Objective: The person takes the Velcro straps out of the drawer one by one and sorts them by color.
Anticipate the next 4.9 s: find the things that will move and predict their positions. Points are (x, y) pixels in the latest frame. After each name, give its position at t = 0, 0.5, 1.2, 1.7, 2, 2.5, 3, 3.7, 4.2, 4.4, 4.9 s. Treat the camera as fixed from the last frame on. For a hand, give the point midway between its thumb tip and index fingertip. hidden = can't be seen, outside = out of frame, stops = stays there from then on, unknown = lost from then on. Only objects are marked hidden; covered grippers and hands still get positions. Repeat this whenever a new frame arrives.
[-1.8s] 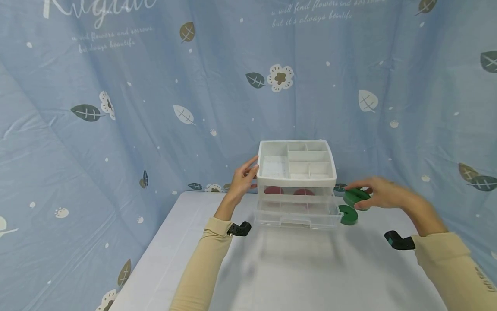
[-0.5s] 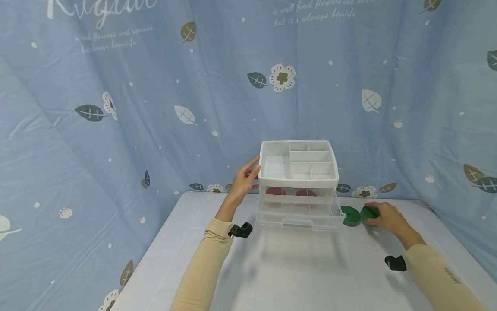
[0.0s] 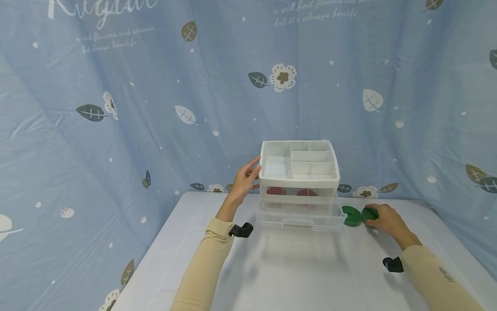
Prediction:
right hand: (369, 217) (370, 217) (371, 219) (370, 220) (367, 217) (345, 222) (322, 239) (295, 239) (298, 228) (299, 225) (301, 223)

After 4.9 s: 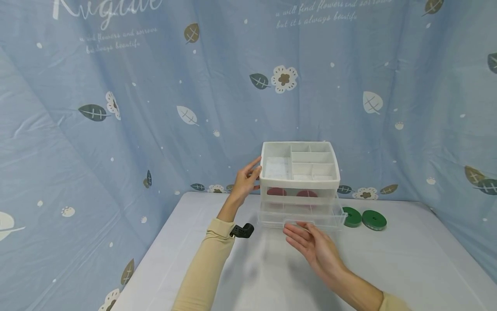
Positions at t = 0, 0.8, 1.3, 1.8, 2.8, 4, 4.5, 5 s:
clear plastic drawer: (301, 210) (301, 209) (300, 204) (299, 196) stops
right hand: (301, 223) (302, 222) (301, 213) (299, 201) (299, 197) (298, 212) stops

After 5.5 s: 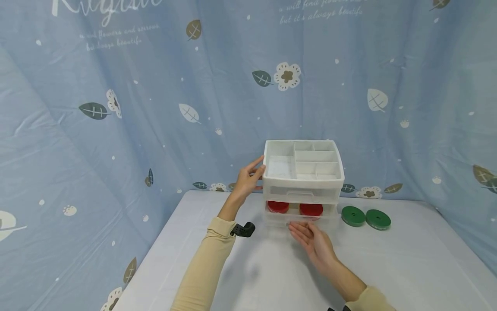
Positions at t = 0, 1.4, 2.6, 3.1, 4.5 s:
clear plastic drawer: (301, 214) (302, 223) stops
red Velcro strap roll: (311, 209) (311, 209) (311, 209) (311, 221) (309, 220)
right hand: (303, 223) (304, 238) (298, 233) (303, 223) (303, 224)

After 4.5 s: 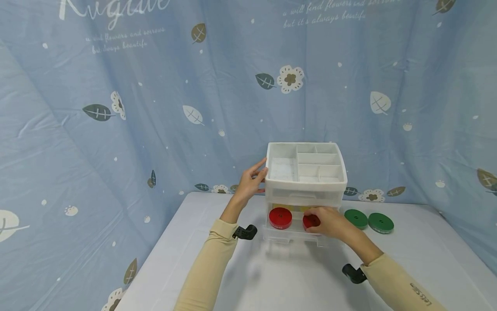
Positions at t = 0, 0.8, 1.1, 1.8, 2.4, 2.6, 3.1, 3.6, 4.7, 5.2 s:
red Velcro strap roll: (313, 222) (313, 222) (313, 222) (316, 221) (330, 218) (338, 217) (357, 218) (363, 232) (359, 238) (358, 237)
right hand: (305, 226) (304, 227) (305, 227) (307, 225) (323, 220) (330, 219) (348, 221) (357, 232) (353, 239) (354, 237)

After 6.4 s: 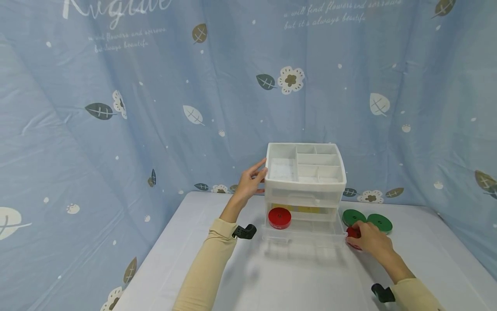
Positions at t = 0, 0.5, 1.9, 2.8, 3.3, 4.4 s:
right hand: (353, 237) (352, 239) (353, 234) (339, 222) (323, 221) (285, 219)

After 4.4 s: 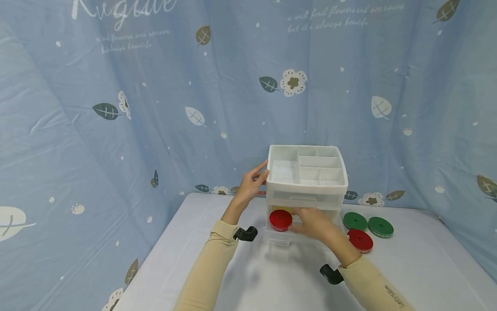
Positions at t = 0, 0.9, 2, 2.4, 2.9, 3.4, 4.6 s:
red Velcro strap roll: (280, 220) (277, 220) (280, 224) (279, 224) (279, 225) (282, 223) (297, 221)
right hand: (287, 221) (270, 224) (275, 229) (275, 230) (275, 230) (277, 229) (290, 226)

